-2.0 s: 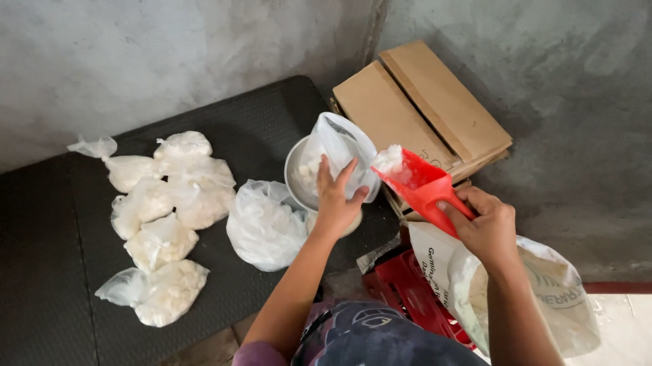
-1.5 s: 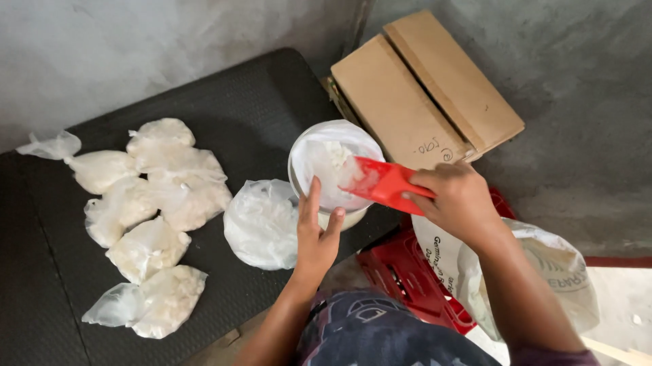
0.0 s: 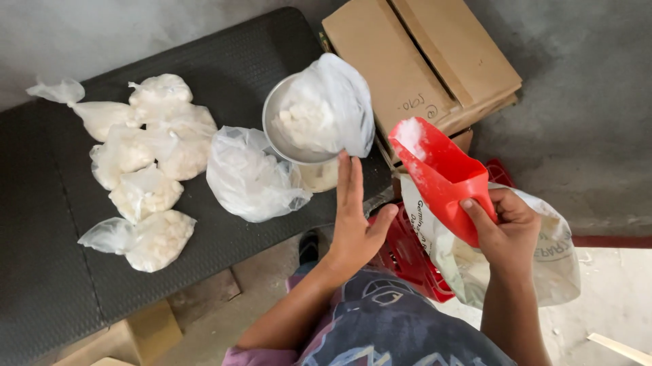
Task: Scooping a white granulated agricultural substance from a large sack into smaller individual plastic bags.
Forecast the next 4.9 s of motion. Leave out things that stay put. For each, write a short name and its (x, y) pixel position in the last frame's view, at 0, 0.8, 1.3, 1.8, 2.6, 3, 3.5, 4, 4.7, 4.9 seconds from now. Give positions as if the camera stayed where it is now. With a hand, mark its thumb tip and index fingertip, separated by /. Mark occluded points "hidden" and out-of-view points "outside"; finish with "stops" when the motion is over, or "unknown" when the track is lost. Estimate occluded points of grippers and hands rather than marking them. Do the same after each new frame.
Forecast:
red plastic scoop: (445, 178) (544, 246) (528, 272) (483, 231) (478, 221) (508, 234) (539, 252) (495, 187) (371, 99) (360, 89)
open clear plastic bag of white granules: (324, 110) (324, 110) (324, 110) (324, 110) (324, 110) (324, 110) (324, 110) (330, 101) (338, 117) (338, 115)
left hand: (392, 207)/(353, 158) (480, 245)/(457, 191) (477, 256)/(460, 213) (486, 265)/(467, 218) (488, 264)/(472, 220) (483, 260)/(469, 217) (447, 158)/(439, 118) (380, 121)/(359, 91) (325, 147)/(318, 125) (321, 147)/(314, 124)
right hand: (467, 200)/(473, 197) (567, 281)/(572, 283) (543, 292)/(542, 288) (488, 248)/(492, 245) (481, 232)/(487, 229) (514, 253)/(524, 253) (557, 285)/(563, 281) (527, 223)/(540, 210) (386, 112)/(381, 109) (385, 99)/(382, 98)

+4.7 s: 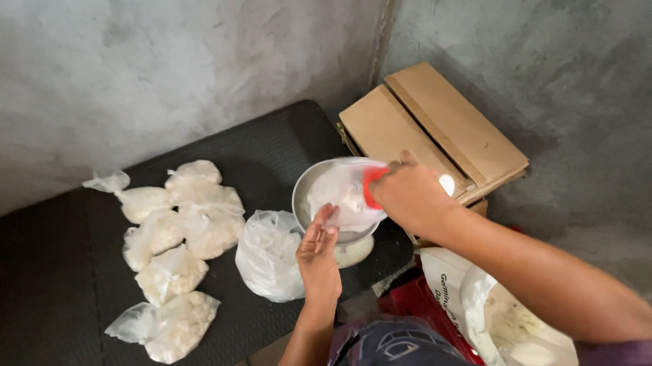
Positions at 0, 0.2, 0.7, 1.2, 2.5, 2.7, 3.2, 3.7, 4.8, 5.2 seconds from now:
red plastic scoop: (375, 187) (365, 180) (393, 193) (494, 254) (538, 315) (526, 286) (492, 282) (481, 277) (499, 318) (519, 328)
open clear plastic bag of white granules: (344, 195) (344, 193) (347, 194) (337, 175) stops
large white sack: (504, 315) (504, 315) (504, 315) (504, 315) (504, 315) (504, 315) (504, 315) (504, 315) (504, 315) (519, 324)
left hand: (335, 229)/(327, 208) (331, 228)/(324, 207) (334, 231)/(325, 211) (337, 238)/(302, 211) (502, 339)/(483, 295) (500, 339)/(477, 294) (494, 332)/(473, 290) (500, 330)/(476, 294) (480, 313)/(471, 286) (486, 281)/(477, 272)
right hand: (388, 198)/(384, 195) (387, 189)/(384, 187) (418, 213)/(426, 198) (519, 278)/(520, 278) (548, 337)/(554, 332) (522, 305)/(522, 302) (501, 302)/(500, 298) (483, 283)/(490, 277) (515, 328)/(511, 326) (535, 349)/(536, 348)

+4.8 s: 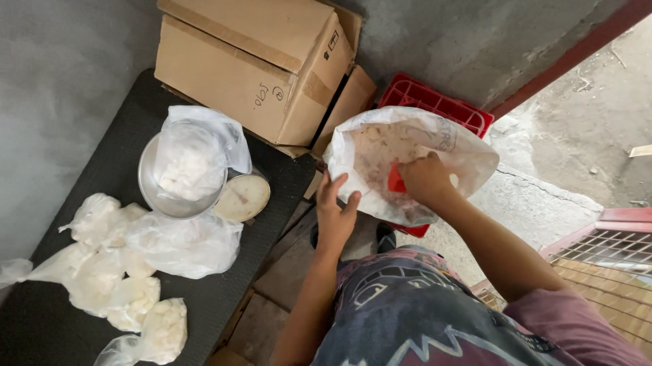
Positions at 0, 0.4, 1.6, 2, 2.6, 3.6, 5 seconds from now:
red plastic scoop: (397, 177) (408, 178) (396, 164) (404, 161) (423, 177) (426, 181) (186, 161)
large white sack: (410, 166) (414, 171) (432, 176) (429, 173) (432, 176) (425, 172) (416, 169)
left hand: (360, 194)/(345, 174) (353, 162)/(346, 159) (382, 179)/(374, 177) (370, 175)/(363, 169) (373, 177)/(367, 173) (367, 185)/(358, 173) (190, 204)/(161, 193)
right hand: (411, 177)/(410, 177) (426, 187)/(428, 185) (405, 172)/(398, 161) (415, 168)/(423, 164) (438, 182)/(437, 180) (450, 193)/(460, 186) (210, 159)/(203, 143)

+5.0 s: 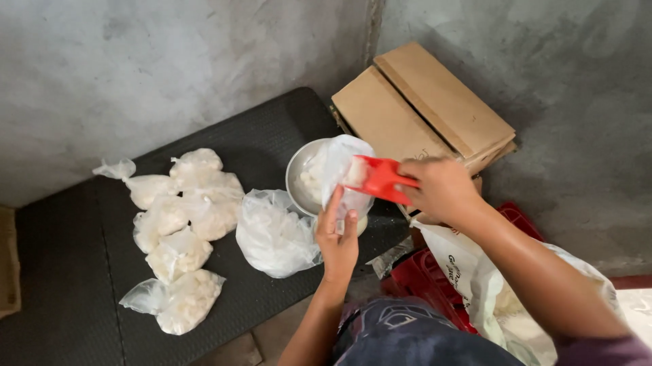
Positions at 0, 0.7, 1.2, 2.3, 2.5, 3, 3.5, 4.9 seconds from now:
red plastic scoop: (379, 178) (354, 162) (442, 199) (554, 304) (536, 274) (507, 282) (521, 301) (540, 316)
open clear plastic bag of white granules: (338, 175) (340, 170) (348, 161) stops
left hand: (353, 211)/(339, 188) (342, 212)/(314, 183) (363, 214)/(313, 185) (507, 298)/(493, 260) (502, 296)/(495, 264) (497, 293)/(494, 264) (495, 294)/(489, 266) (484, 287)/(482, 261)
right hand: (401, 188)/(403, 174) (375, 161)/(370, 161) (470, 221)/(478, 219) (570, 327)/(565, 316) (529, 292)/(529, 283) (510, 302)/(510, 297) (533, 318)/(542, 315) (565, 347)/(571, 350)

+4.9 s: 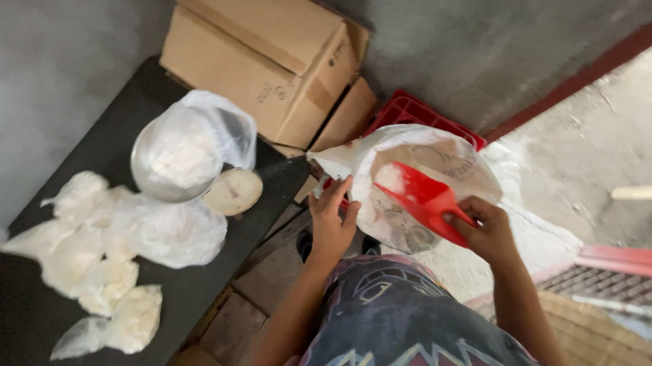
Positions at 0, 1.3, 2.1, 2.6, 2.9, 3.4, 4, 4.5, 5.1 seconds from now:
red plastic scoop: (424, 200) (324, 144) (158, 138) (254, 131) (334, 139) (457, 198) (410, 162) (392, 172) (411, 191)
open clear plastic bag of white granules: (196, 140) (191, 155) (194, 156) (190, 147) stops
left hand: (359, 203)/(350, 180) (205, 197)/(162, 182) (166, 205)/(139, 187) (163, 194)/(109, 184) (236, 189)/(191, 168) (365, 191)/(360, 164) (382, 208)/(376, 182) (383, 205)/(372, 179) (377, 205)/(371, 181)
right hand: (448, 217)/(454, 217) (362, 153)/(366, 139) (177, 137)/(170, 136) (282, 138)/(287, 135) (369, 158)/(372, 155) (508, 224)/(508, 218) (411, 178)/(411, 173) (409, 187)/(403, 184) (426, 204)/(432, 194)

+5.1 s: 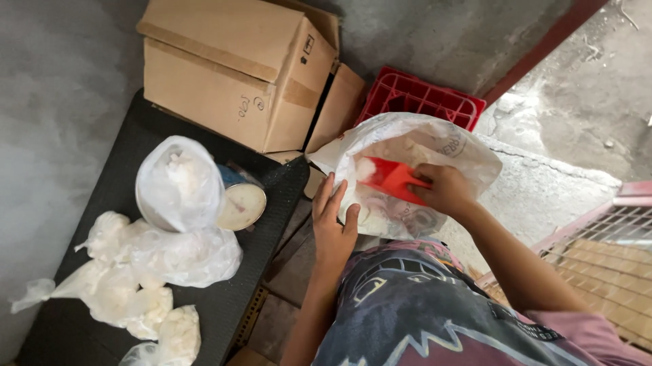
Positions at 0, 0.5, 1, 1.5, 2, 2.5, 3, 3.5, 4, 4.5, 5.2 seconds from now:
red plastic scoop: (393, 179) (413, 189) (414, 191) (413, 181) (324, 173) (212, 183) (141, 186) (141, 193) (245, 178) (305, 166) (412, 167)
open clear plastic bag of white granules: (180, 184) (180, 184) (180, 184) (180, 184) (173, 183) (166, 194) (167, 194) (166, 198) (156, 186) stops
large white sack: (410, 175) (393, 169) stops
left hand: (356, 205)/(345, 182) (355, 202)/(335, 176) (345, 203)/(321, 178) (211, 202)/(183, 189) (173, 218)/(152, 211) (160, 224)/(133, 213) (147, 232)/(121, 215) (147, 234)/(111, 220) (141, 225)/(98, 217) (243, 189)/(217, 167) (340, 178)/(322, 152)
right hand: (410, 189)/(414, 178) (442, 202)/(446, 196) (439, 203)/(442, 200) (443, 190)/(444, 184) (354, 178)/(357, 174) (233, 179)/(235, 168) (162, 188)/(151, 185) (164, 192)/(156, 188) (272, 180)/(275, 176) (334, 175)/(335, 170) (445, 184)/(448, 180)

